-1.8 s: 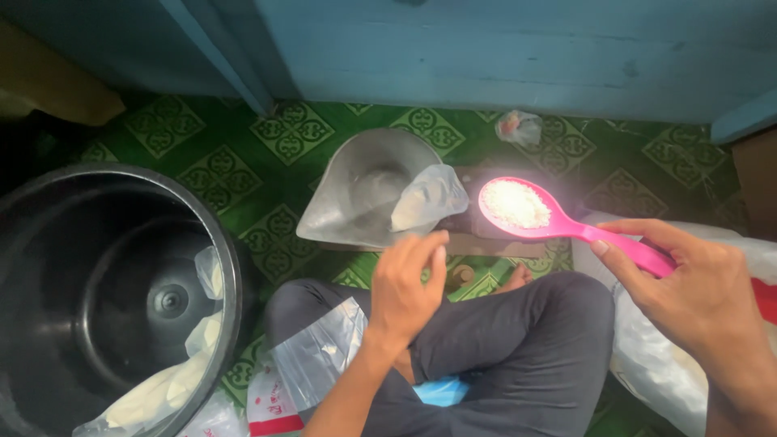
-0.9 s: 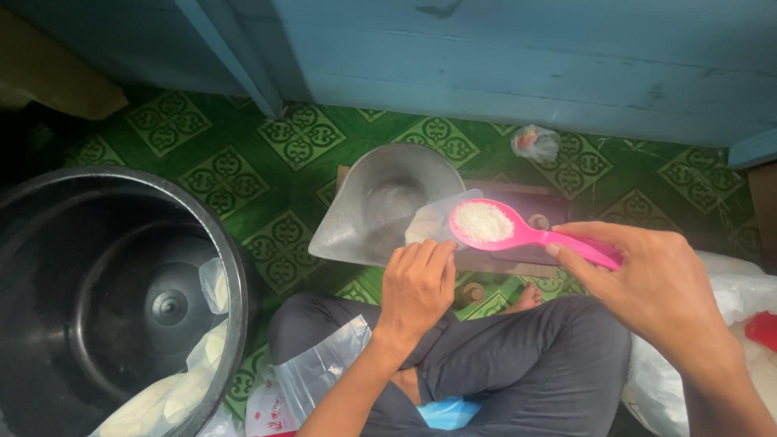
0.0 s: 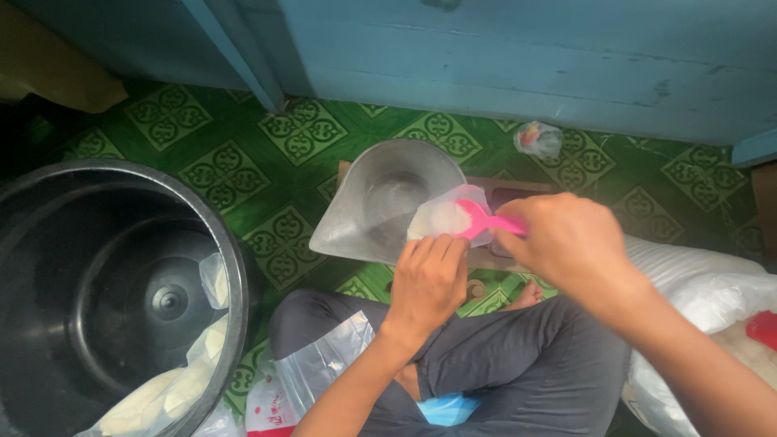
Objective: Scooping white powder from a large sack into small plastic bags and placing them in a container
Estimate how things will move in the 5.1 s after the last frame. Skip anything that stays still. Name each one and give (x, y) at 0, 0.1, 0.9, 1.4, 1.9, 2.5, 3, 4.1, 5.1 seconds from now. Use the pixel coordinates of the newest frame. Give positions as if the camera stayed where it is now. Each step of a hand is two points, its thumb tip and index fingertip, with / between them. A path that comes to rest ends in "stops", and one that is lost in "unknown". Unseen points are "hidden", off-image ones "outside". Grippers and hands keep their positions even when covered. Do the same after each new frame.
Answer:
pink plastic spoon: (480, 220) (471, 222) (507, 224) (636, 268) outside (767, 385) (731, 363) (746, 360) (765, 398)
left hand: (458, 251)/(464, 251) (459, 253)/(463, 248) (450, 300)/(461, 291) outside/(498, 428) outside/(482, 432) outside/(447, 424) outside/(444, 425) outside/(442, 423) outside/(441, 421)
right hand: (498, 234)/(503, 221) (495, 243)/(500, 234) (532, 246)/(540, 221) (673, 302)/(683, 283) outside outside/(776, 407) (744, 401)/(731, 382) (750, 389)/(735, 368) outside/(773, 433)

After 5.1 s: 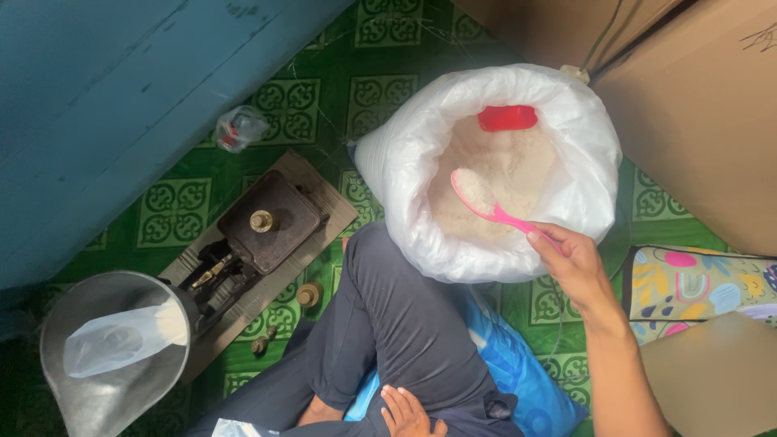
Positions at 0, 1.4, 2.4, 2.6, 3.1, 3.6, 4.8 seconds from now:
pink plastic spoon: (493, 210) (477, 218) (216, 360) (187, 364) (137, 374) (97, 383) (88, 377)
small clear plastic bag of white powder: (128, 337) (128, 337) (128, 337) (128, 337) (125, 348) (112, 362) (98, 370)
left hand: (442, 424)/(400, 389) (448, 416)/(405, 382) (325, 435)/(325, 405) outside/(167, 407) (127, 399)/(95, 385) (116, 410)/(88, 405) (100, 411)/(88, 416)
right hand: (531, 234)/(519, 228) (506, 249)/(508, 225) (248, 374)/(250, 350) (211, 370)/(214, 350) (159, 383)/(163, 357) (105, 391)/(122, 364) (89, 389)/(117, 357)

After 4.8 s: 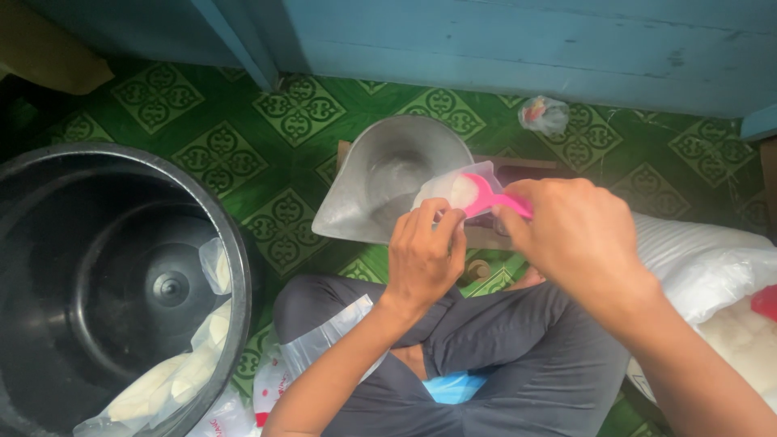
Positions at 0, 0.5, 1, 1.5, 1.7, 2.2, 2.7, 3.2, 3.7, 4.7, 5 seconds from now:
pink plastic spoon: (486, 198) (474, 198) (514, 203) (628, 236) (682, 261) (776, 311) outside outside outside outside (764, 311)
small clear plastic bag of white powder: (452, 192) (449, 191) (439, 201) (470, 187) (472, 188) (460, 195) stops
left hand: (450, 224)/(457, 221) (454, 223)/(458, 216) (458, 226)/(458, 215) (461, 191)/(455, 200) (469, 190)/(461, 189) (488, 193)/(489, 178) (622, 381)/(640, 362) outside/(642, 396) (657, 413)/(617, 373) (677, 413)/(638, 376) (680, 413)/(631, 364)
right hand: (500, 210)/(510, 204) (502, 226)/(511, 218) (547, 226)/(549, 201) (670, 273)/(673, 245) (726, 296)/(737, 271) outside outside outside outside outside outside/(765, 343)

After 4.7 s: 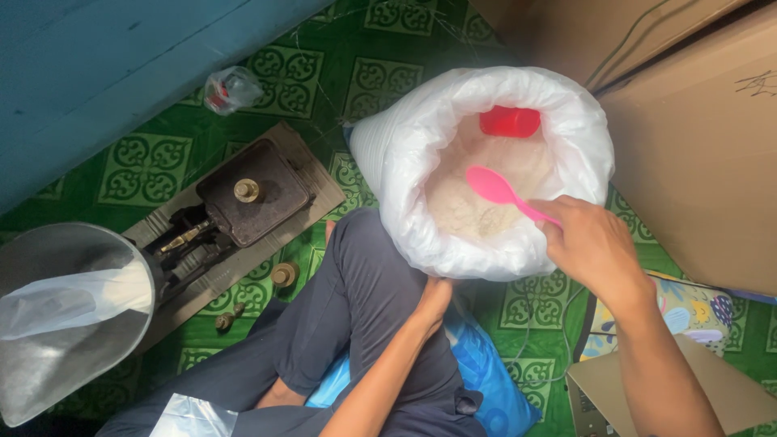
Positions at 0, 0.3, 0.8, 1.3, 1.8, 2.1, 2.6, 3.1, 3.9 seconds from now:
pink plastic spoon: (507, 195) (470, 145) (456, 172) (497, 186) (472, 234) (479, 247) (463, 243) (498, 204) (513, 196)
left hand: (472, 275)/(448, 258) (472, 275)/(437, 252) (462, 279)/(435, 258) (466, 281)/(431, 248) (448, 225)/(432, 240) (455, 235)/(428, 245) (447, 256)/(429, 250) (437, 265)/(432, 250) (444, 256)/(429, 249)
right hand: (543, 222)/(527, 210) (513, 189)/(487, 171) (515, 203)/(478, 190) (532, 219)/(516, 208) (503, 270)/(488, 251) (519, 267)/(496, 259) (502, 278)/(501, 259) (541, 223)/(517, 207) (538, 235)/(529, 215)

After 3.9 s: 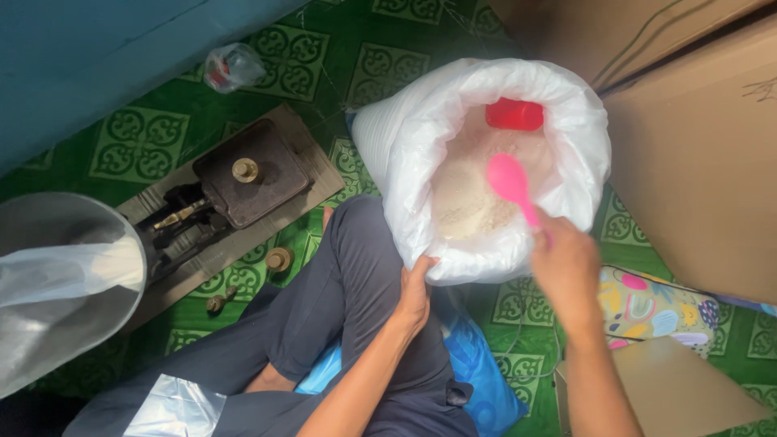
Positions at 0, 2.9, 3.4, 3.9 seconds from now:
left hand: (445, 249)/(429, 241) (511, 412)/(493, 411) (457, 269)/(464, 281) (461, 222)/(456, 221)

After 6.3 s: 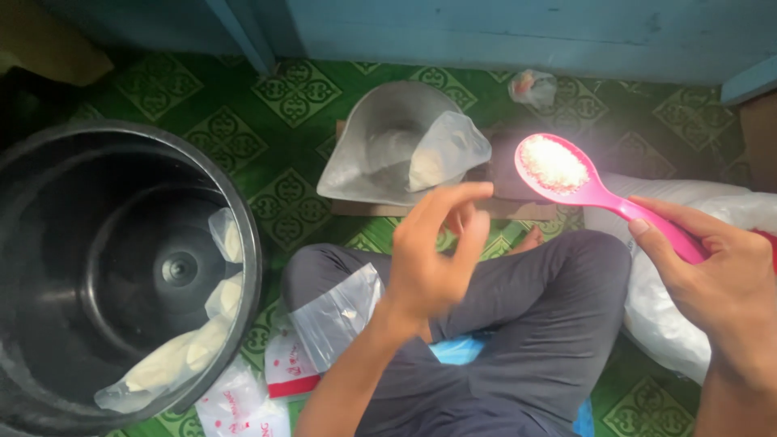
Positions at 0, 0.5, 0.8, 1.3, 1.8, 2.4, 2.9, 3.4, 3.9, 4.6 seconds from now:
pink plastic spoon: (592, 192) (547, 173) (528, 163) (504, 145) (485, 136) (469, 133) (463, 139) (454, 145) (461, 144) (490, 138)
small clear plastic bag of white powder: (446, 151) (449, 141) (440, 141) (434, 144) (429, 147) (437, 143) (445, 143) (444, 150) (442, 147) (432, 150)
left hand: (478, 216)/(490, 196) (443, 162)/(451, 143) (438, 164)/(444, 164) (434, 167)/(440, 159) (425, 161)/(425, 160) (419, 136)/(433, 111) (420, 123)/(437, 108) (442, 130)/(444, 129) (430, 126)/(443, 120) (407, 126)/(412, 90)
right hand: (638, 218)/(640, 198) (585, 198)/(579, 175) (567, 178)/(556, 162) (540, 153)/(525, 146) (514, 140)/(506, 136) (493, 140)/(489, 127) (486, 147)/(498, 151) (486, 158)/(491, 156) (501, 158)/(487, 154) (525, 158)/(511, 134)

